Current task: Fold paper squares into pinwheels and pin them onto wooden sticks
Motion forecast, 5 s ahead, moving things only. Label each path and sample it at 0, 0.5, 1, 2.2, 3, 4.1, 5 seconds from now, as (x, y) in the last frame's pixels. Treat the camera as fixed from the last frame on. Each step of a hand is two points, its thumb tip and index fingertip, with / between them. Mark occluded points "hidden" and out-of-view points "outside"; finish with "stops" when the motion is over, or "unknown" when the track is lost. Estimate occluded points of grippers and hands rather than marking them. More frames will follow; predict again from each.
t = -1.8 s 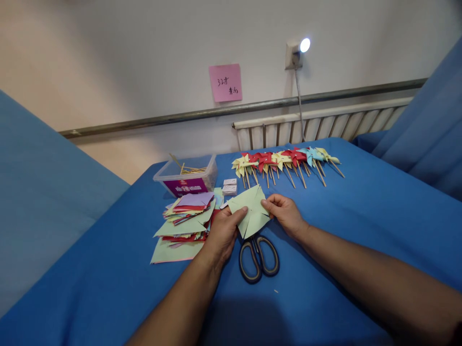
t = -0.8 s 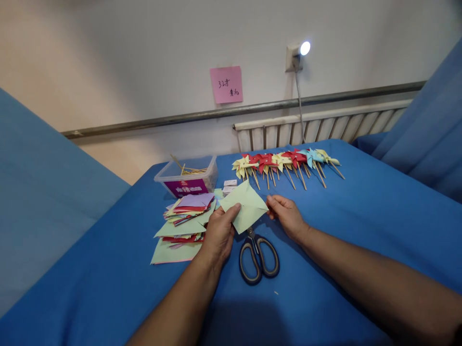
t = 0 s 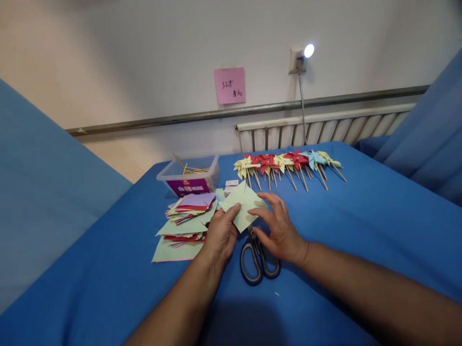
light green paper pinwheel square: (243, 205) (245, 206) (248, 207) (250, 206) (251, 205) (261, 226) (259, 218)
left hand: (244, 204)/(242, 197) (248, 205)/(247, 198) (251, 207)/(250, 199) (259, 213)/(255, 205) (259, 213)/(255, 207) (263, 232)/(264, 227) (262, 220)/(258, 219)
right hand: (260, 227)/(251, 212) (258, 228)/(250, 224) (258, 223)/(258, 223) (263, 214)/(264, 219) (262, 214)/(264, 218) (261, 223)/(260, 203) (261, 214)/(265, 205)

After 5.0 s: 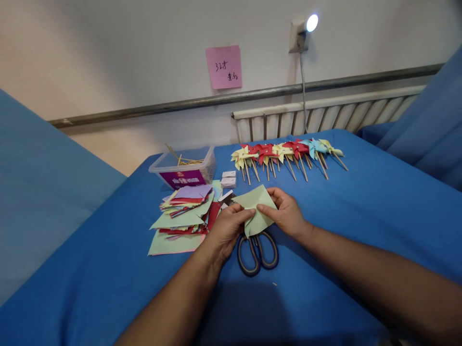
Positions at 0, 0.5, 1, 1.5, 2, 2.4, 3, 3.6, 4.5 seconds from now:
light green paper pinwheel square: (256, 210) (247, 203) (247, 201) (248, 203) (246, 202) (244, 200) (249, 202) stops
left hand: (259, 211)/(254, 211) (248, 205)/(246, 200) (251, 205)/(246, 205) (254, 207)/(244, 211) (252, 205)/(245, 206) (249, 203)/(245, 203) (254, 206)/(245, 208) (255, 207)/(245, 211) (256, 207)/(244, 212)
right hand: (257, 206)/(261, 196) (262, 217)/(258, 195) (256, 218)/(255, 218) (260, 211)/(263, 215) (256, 210)/(258, 210) (257, 209)/(258, 209) (260, 206)/(264, 210) stops

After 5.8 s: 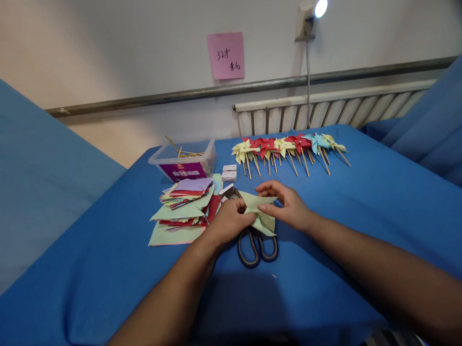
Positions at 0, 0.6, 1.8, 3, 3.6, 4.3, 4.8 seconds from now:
light green paper pinwheel square: (259, 211) (261, 200) (246, 196) (253, 200) (253, 200) (260, 222) (260, 200)
left hand: (258, 217)/(264, 210) (258, 201)/(255, 199) (250, 198)/(250, 189) (258, 203)/(257, 200) (259, 204)/(258, 199) (258, 224)/(261, 221) (257, 203)/(254, 199)
right hand: (259, 208)/(257, 193) (262, 196)/(266, 190) (256, 216)/(252, 212) (261, 203)/(263, 208) (261, 202)/(263, 207) (258, 219)/(255, 203) (260, 197)/(265, 191)

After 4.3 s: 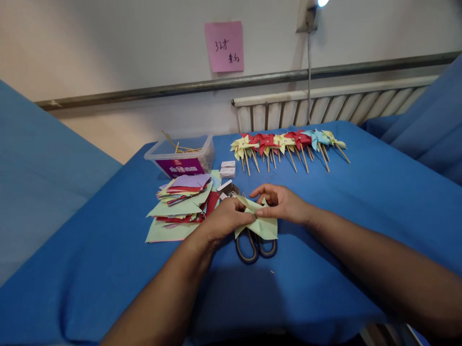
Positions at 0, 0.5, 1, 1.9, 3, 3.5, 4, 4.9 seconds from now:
light green paper pinwheel square: (258, 218) (258, 196) (256, 198) (248, 193) (243, 190) (250, 194) (251, 194) (243, 192)
left hand: (256, 220)/(259, 218) (256, 199)/(252, 195) (260, 202)/(258, 195) (250, 195)/(248, 190) (243, 193)/(243, 185) (253, 198)/(250, 193) (255, 200)/(252, 193) (243, 193)/(243, 184)
right hand: (256, 216)/(253, 199) (259, 194)/(263, 187) (256, 196)/(262, 190) (255, 204)/(257, 205) (254, 204)/(255, 200) (257, 199)/(259, 203) (256, 199)/(259, 203) (262, 204)/(255, 198)

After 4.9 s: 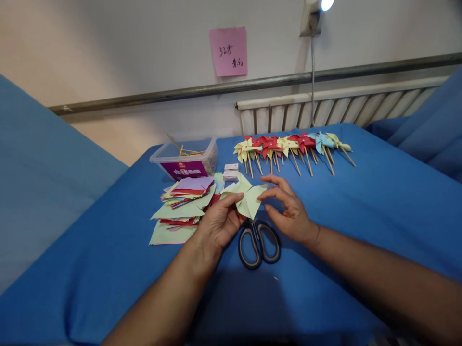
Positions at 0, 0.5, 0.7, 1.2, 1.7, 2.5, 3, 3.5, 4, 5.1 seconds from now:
light green paper pinwheel square: (246, 195) (254, 197) (255, 198) (253, 198) (255, 198) (258, 203) (258, 205) (247, 193) (226, 181) (217, 179)
left hand: (247, 197)/(247, 187) (257, 202)/(255, 196) (259, 203)/(256, 197) (258, 201)/(254, 198) (260, 203)/(256, 199) (260, 208)/(258, 202) (260, 210)/(257, 207) (251, 198)/(248, 192) (230, 185)/(226, 180) (223, 183)/(218, 177)
right hand: (266, 207)/(259, 202) (261, 202)/(262, 207) (260, 203)/(262, 208) (259, 204)/(261, 207) (261, 202)/(263, 207) (259, 202)/(263, 194) (258, 207)/(261, 197) (263, 195)/(264, 188) (256, 214)/(247, 211) unknown

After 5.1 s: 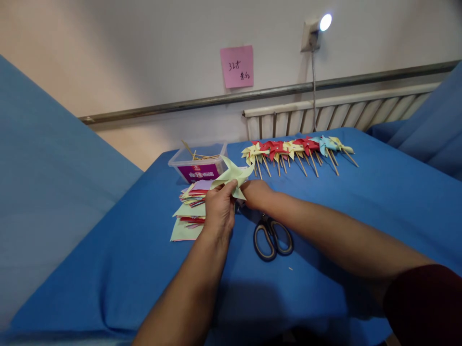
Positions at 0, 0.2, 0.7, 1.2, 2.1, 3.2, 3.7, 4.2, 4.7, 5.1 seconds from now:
light green paper pinwheel square: (235, 177) (234, 176) (235, 176) (239, 178) (256, 186) stops
left hand: (240, 180)/(235, 176) (240, 180)/(235, 175) (241, 181)/(236, 175) (245, 182)/(241, 178) (260, 189)/(257, 186) stops

